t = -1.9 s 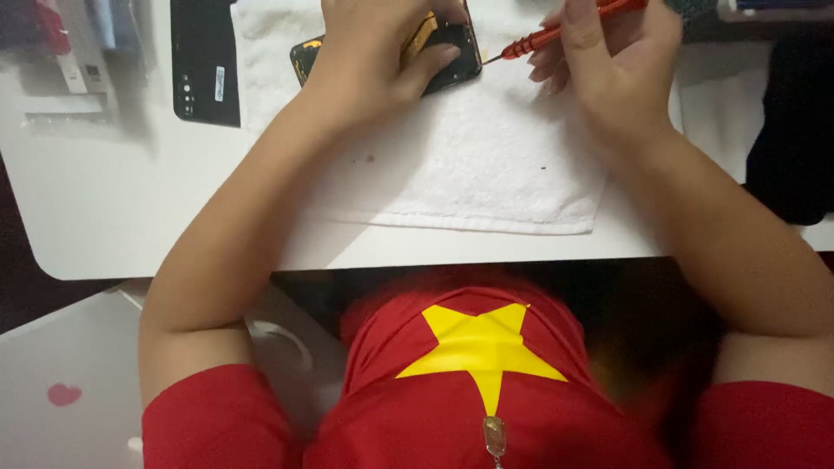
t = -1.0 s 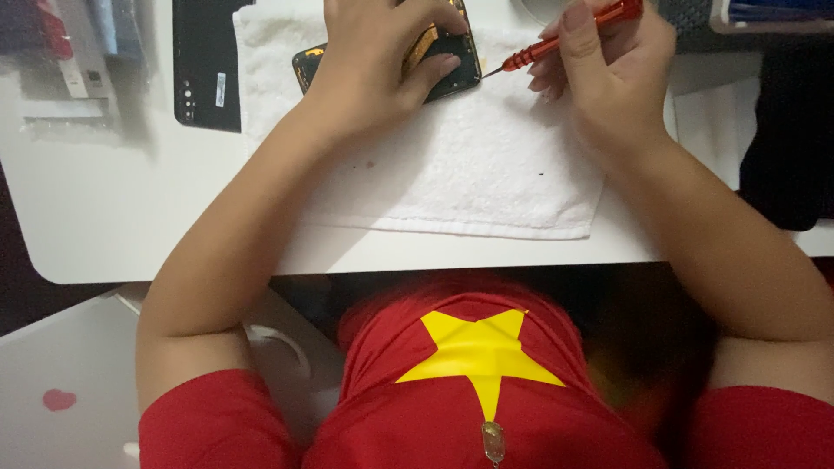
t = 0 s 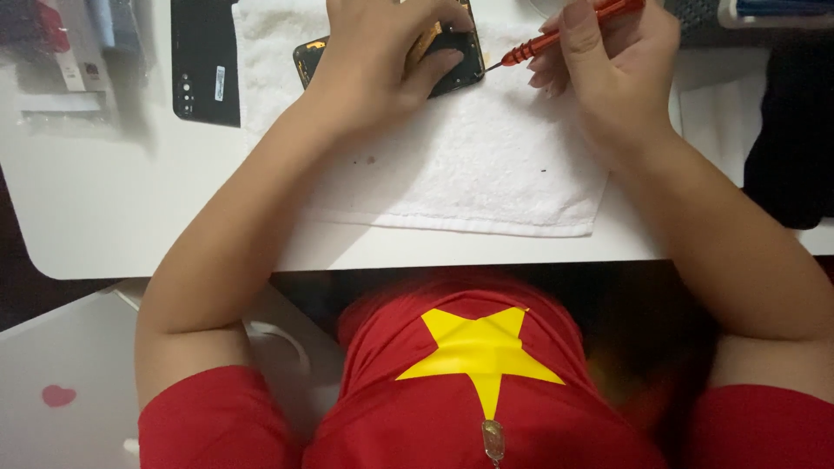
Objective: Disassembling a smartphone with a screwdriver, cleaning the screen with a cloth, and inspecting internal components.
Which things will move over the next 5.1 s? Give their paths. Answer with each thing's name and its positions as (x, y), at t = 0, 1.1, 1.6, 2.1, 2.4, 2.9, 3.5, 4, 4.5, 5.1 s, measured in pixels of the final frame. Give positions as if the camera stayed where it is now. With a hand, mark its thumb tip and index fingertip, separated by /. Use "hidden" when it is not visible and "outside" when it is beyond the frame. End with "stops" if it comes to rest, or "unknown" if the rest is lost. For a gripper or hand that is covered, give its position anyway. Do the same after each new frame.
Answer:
red precision screwdriver: (566, 33) (563, 42) (564, 40) (564, 40) (562, 41) (569, 36) (564, 38) (568, 37) (585, 22) (582, 24)
left hand: (447, 58)/(459, 27) (453, 86)/(434, 102) (461, 86)/(447, 99) (456, 82)/(445, 99) (467, 83)/(452, 96) (480, 81)/(453, 101) (466, 79)/(455, 101) (465, 78)/(438, 99) (478, 57)/(456, 90) (463, 27)/(474, 56)
right hand: (573, 3)/(551, 29) (565, 8)/(556, 36) (565, 10)/(560, 31) (566, 8)/(569, 23) (563, 7)/(557, 33) outside/(547, 40) (567, 4)/(548, 36) outside/(553, 37) outside/(575, 18) outside/(568, 22)

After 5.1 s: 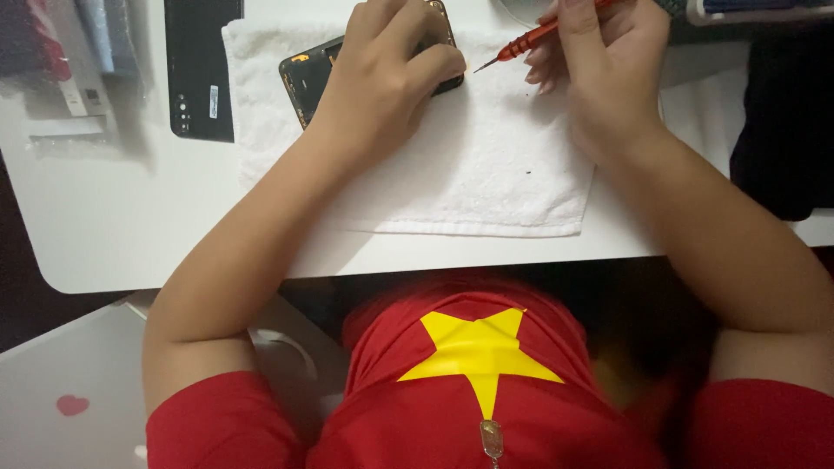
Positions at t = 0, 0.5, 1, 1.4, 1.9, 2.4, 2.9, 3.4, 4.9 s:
red precision screwdriver: (555, 29) (553, 36) (549, 41) (544, 43) (543, 53) (563, 36) (567, 29) (590, 23) (590, 47)
left hand: (438, 38)/(450, 65) (448, 43)/(455, 66) (454, 55)/(457, 72) (452, 50)/(451, 70) (454, 47)/(448, 68) (441, 48)/(446, 60) (423, 44)/(421, 79) (459, 56)/(472, 73) (471, 89)/(467, 101)
right hand: outside/(543, 26) (566, 8)/(543, 28) (555, 21)/(534, 36) (546, 20)/(532, 38) (532, 45)/(530, 49) (578, 11)/(556, 28) outside/(559, 26) outside/(582, 13) (624, 9)/(570, 41)

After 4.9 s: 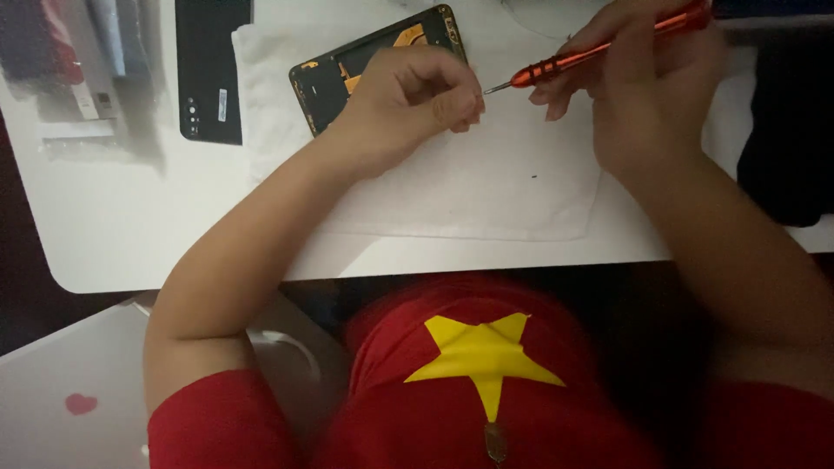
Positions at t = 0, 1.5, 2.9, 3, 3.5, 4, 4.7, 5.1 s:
red precision screwdriver: (597, 53) (518, 136) (596, 44) (600, 75) (507, 114) (501, 116) (497, 123) (500, 116)
left hand: (478, 94)/(474, 106) (453, 61)/(467, 75) (454, 56)/(462, 52) (463, 73)/(467, 84) (460, 117)/(463, 133) (466, 119)/(465, 134) (463, 119)/(466, 136) (460, 117)/(465, 135)
right hand: (631, 16)/(577, 47) (495, 151)/(498, 135) (610, 18)/(576, 46) (571, 67)/(553, 78) (490, 109)/(492, 115) (493, 109)/(499, 119) stops

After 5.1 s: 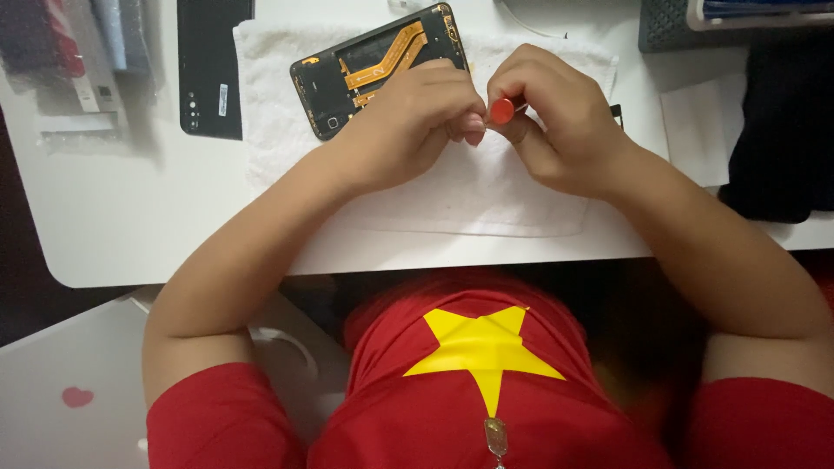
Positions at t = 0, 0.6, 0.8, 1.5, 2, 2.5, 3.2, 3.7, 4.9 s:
red precision screwdriver: (502, 111) (506, 105) (514, 83) (480, 74) (480, 77) (537, 55) (548, 42) (549, 42) (542, 46)
left hand: (461, 111)/(467, 129) (480, 105)/(487, 130) (474, 80)/(475, 79) (467, 99)/(447, 53) (460, 105)/(457, 44) (456, 105)/(454, 42) (462, 103)/(453, 47) (465, 106)/(454, 48) (469, 93)/(445, 87)
right hand: (500, 104)/(502, 114) (500, 96)/(502, 104) (511, 77)/(506, 88) (489, 81)/(480, 74) (489, 75)/(479, 76) (516, 52)/(501, 37) (550, 17)/(526, 43) (551, 16)/(522, 46) (538, 29)/(517, 50)

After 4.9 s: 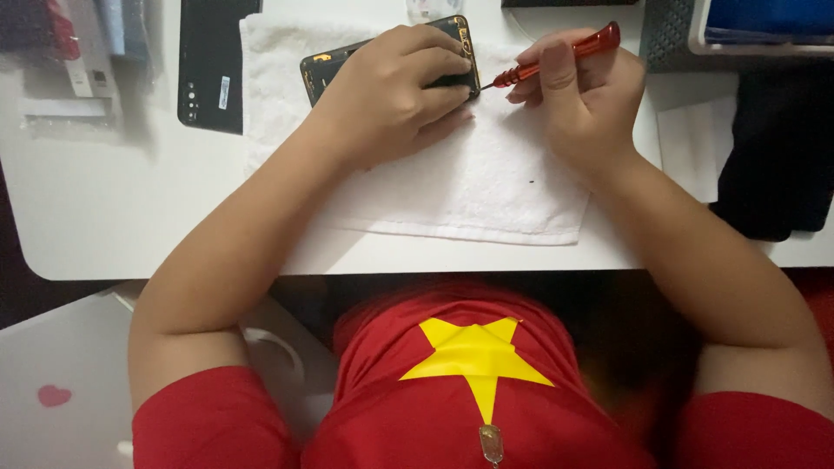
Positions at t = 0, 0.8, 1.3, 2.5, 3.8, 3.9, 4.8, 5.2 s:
red precision screwdriver: (553, 60) (553, 63) (553, 62) (553, 63) (565, 58) (566, 57) (594, 58) (614, 61)
left hand: (478, 101)/(455, 94) (479, 100)/(454, 95) (480, 99)/(454, 96) (480, 100)/(457, 96) (479, 96)/(461, 86) (475, 86)/(462, 85) (470, 58)/(469, 68) (478, 69)/(483, 41)
right hand: (552, 43)/(526, 62) (551, 45)/(525, 66) (551, 47)/(525, 64) (549, 47)/(526, 64) (568, 37)/(539, 59) (572, 35)/(542, 56) (616, 37)/(569, 51) (649, 53)/(592, 49)

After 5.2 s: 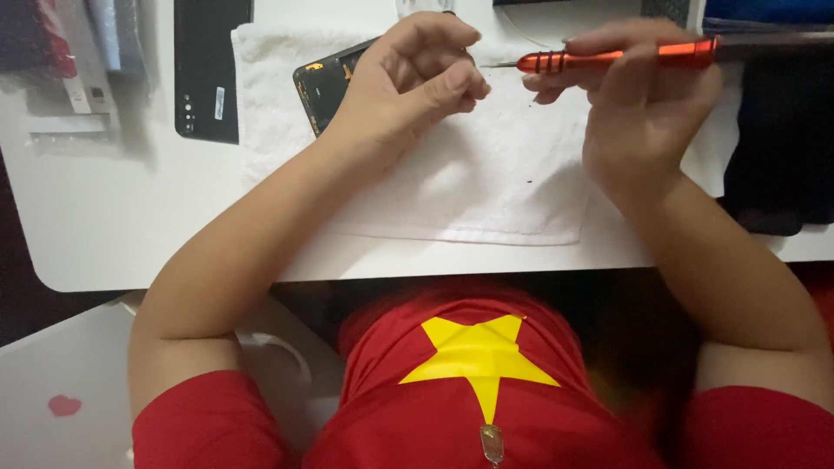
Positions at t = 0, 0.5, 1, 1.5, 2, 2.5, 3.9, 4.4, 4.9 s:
red precision screwdriver: (605, 57) (548, 133) (548, 134) (552, 130) (532, 140) (511, 136) (522, 139) (561, 84) (562, 53)
left hand: (466, 72)/(471, 42) (453, 71)/(467, 23) (454, 71)/(467, 25) (452, 70)/(468, 25) (461, 69)/(465, 22) (449, 61)/(451, 7) (433, 46)/(467, 34) (417, 31)/(456, 13) (465, 99)/(461, 71)
right hand: (638, 49)/(584, 46) (547, 140)/(526, 112) (539, 142)/(522, 111) (547, 138)/(533, 107) (524, 139)/(509, 121) (498, 131)/(489, 120) (501, 116)/(498, 99) (519, 69)/(517, 50) (526, 39)/(523, 62)

